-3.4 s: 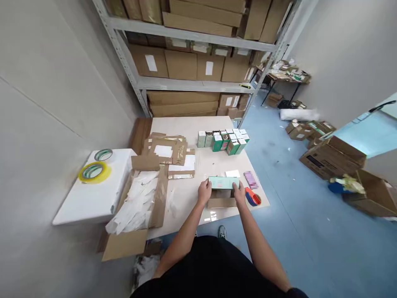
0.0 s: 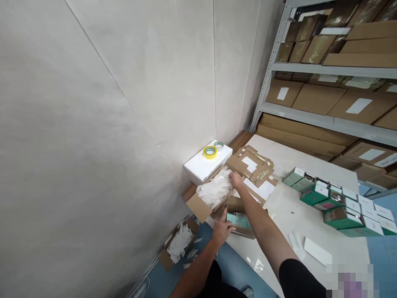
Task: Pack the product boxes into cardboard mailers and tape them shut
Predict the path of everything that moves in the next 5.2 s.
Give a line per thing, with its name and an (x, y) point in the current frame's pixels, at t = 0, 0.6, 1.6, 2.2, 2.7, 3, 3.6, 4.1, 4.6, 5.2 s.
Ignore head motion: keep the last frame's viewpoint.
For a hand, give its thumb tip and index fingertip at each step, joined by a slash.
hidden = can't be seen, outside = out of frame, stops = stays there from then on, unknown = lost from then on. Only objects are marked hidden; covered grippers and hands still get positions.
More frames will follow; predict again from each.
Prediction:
small cardboard mailer box: (241, 220) (261, 222) (279, 240) (284, 250) (284, 248) (286, 249) (287, 246) (288, 245) (286, 245) (275, 237)
white packing filler strip: (228, 175) (271, 211) (275, 236) (275, 236) (275, 236) (275, 236) (275, 236) (275, 236) hidden hidden
left hand: (233, 229)/(232, 230) (250, 227)/(249, 228) (263, 235)/(261, 218) (266, 262)/(271, 238) (265, 261)/(269, 236) (268, 260)/(268, 242) (272, 243)/(269, 236) (270, 234)/(276, 218) (269, 242)/(271, 231) (264, 236)/(265, 224)
right hand: (229, 176)/(227, 177) (275, 208)/(274, 205) (297, 263)/(305, 259) (287, 287)/(295, 258) (291, 282)/(294, 258) (295, 280)/(296, 262) (303, 267)/(299, 262) (301, 262)/(309, 259) (303, 261)/(312, 256) outside

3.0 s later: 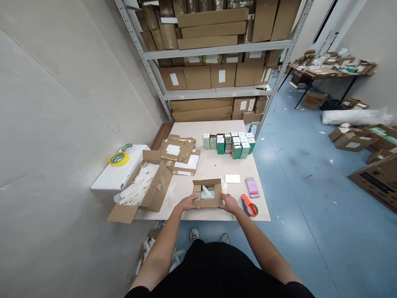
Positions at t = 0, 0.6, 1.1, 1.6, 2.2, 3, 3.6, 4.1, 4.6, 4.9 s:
orange and blue tape dispenser: (249, 206) (249, 206) (249, 206) (249, 206) (246, 203) (210, 189) (209, 193) (206, 192) (204, 192) (209, 194)
left hand: (198, 209)/(199, 198) (198, 197)/(198, 194) (197, 192)/(197, 178) (200, 198)/(200, 189) (197, 196)/(198, 188) (199, 202)/(199, 190) (202, 185)/(204, 188) (200, 184)/(201, 185) (195, 185)/(198, 185) (185, 186)/(189, 185)
right hand: (218, 207)/(218, 196) (219, 196)/(220, 195) (220, 194)/(226, 189) (221, 193)/(226, 186) (243, 209)/(244, 205) (210, 197)/(211, 194) (207, 201)/(208, 196) (205, 199)/(207, 196) (203, 191)/(208, 194) (207, 192)/(212, 195)

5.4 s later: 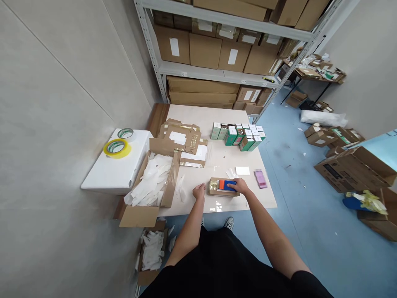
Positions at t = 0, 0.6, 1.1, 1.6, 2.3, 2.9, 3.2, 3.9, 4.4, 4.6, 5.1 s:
small cardboard mailer box: (223, 188) (224, 187) (227, 186) (228, 186) (214, 183) (208, 185) (220, 186) (227, 185) (212, 181) (210, 182) (220, 187)
orange and blue tape dispenser: (227, 185) (226, 184) (233, 185) (255, 189) (231, 182) (212, 178) (220, 179) (254, 191) (225, 182) (215, 181) (222, 183)
left hand: (205, 183)/(205, 183) (208, 183)/(208, 184) (214, 182)/(213, 182) (214, 182)/(214, 181) (199, 177)/(200, 178) (202, 171)/(204, 171) (211, 175)/(214, 175) (218, 176)/(218, 180) (197, 172)/(195, 172) (198, 171)/(198, 169) (212, 178)/(208, 176)
right hand: (228, 185)/(232, 187) (227, 183)/(231, 185) (233, 184)/(238, 186) (254, 187)/(259, 190) (232, 180)/(236, 185) (211, 175)/(218, 176) (220, 175)/(227, 177) (255, 187)/(262, 193) (226, 179)/(231, 185) (215, 177)/(221, 182) (222, 179)/(229, 182)

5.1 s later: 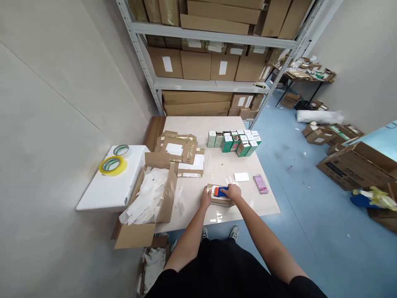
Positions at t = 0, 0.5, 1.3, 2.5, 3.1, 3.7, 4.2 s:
small cardboard mailer box: (220, 196) (231, 195) (219, 191) (215, 190) stops
orange and blue tape dispenser: (221, 192) (252, 199) (239, 195) (235, 188) (243, 194) (247, 195) (243, 199)
left hand: (210, 188)/(207, 185) (220, 190)/(217, 189) (207, 185)/(200, 182) (209, 181)/(206, 178) stops
right hand: (221, 189)/(228, 190) (252, 195)/(259, 197) (241, 191)/(246, 194) (235, 186)/(242, 188) (242, 193)/(246, 194) (251, 201)/(248, 200) (247, 199)/(245, 192)

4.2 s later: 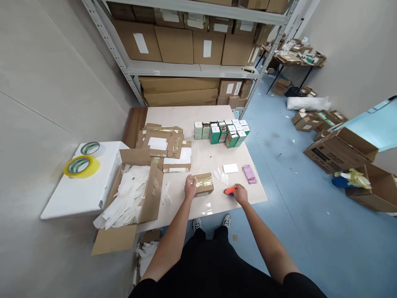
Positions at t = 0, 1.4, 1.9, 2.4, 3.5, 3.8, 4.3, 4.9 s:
small cardboard mailer box: (203, 184) (202, 176) stops
stack of white labels: (231, 168) (231, 168) (231, 166) (231, 161) (238, 155) (242, 154) (252, 154) (267, 150)
left hand: (194, 177)/(191, 175) (213, 168)/(214, 165) (229, 170)/(227, 166) (228, 166)/(226, 161) (230, 160)/(227, 157) (232, 158)/(231, 158) (243, 160)/(242, 159) (245, 160)/(245, 157)
right hand: (235, 191)/(233, 185) (231, 164)/(233, 157) (235, 170)/(235, 168) (234, 163)/(236, 162) (243, 158)/(242, 161) (245, 159)/(244, 160) (243, 154)/(240, 158) (259, 154)/(256, 154)

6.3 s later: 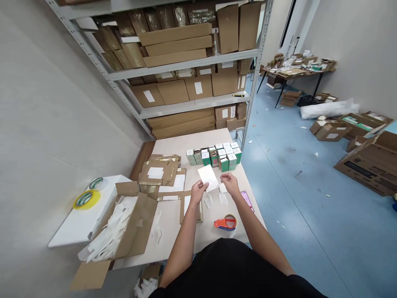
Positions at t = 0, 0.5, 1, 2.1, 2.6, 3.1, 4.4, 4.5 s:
white shipping label: (208, 177) (206, 175) (210, 176) (211, 185) (193, 194) (120, 231) outside outside
glossy label backing sheet: hidden hidden hidden hidden hidden (168, 209) outside outside
left hand: (209, 182)/(209, 182) (206, 179)/(206, 177) (212, 181)/(207, 177) (212, 187)/(212, 184) (192, 194)/(195, 198) (108, 244)/(118, 239) outside outside
right hand: (220, 178)/(220, 176) (219, 184)/(218, 184) (220, 184)/(219, 185) (216, 189)/(216, 191) (196, 195)/(196, 194) (176, 208)/(178, 209) outside outside

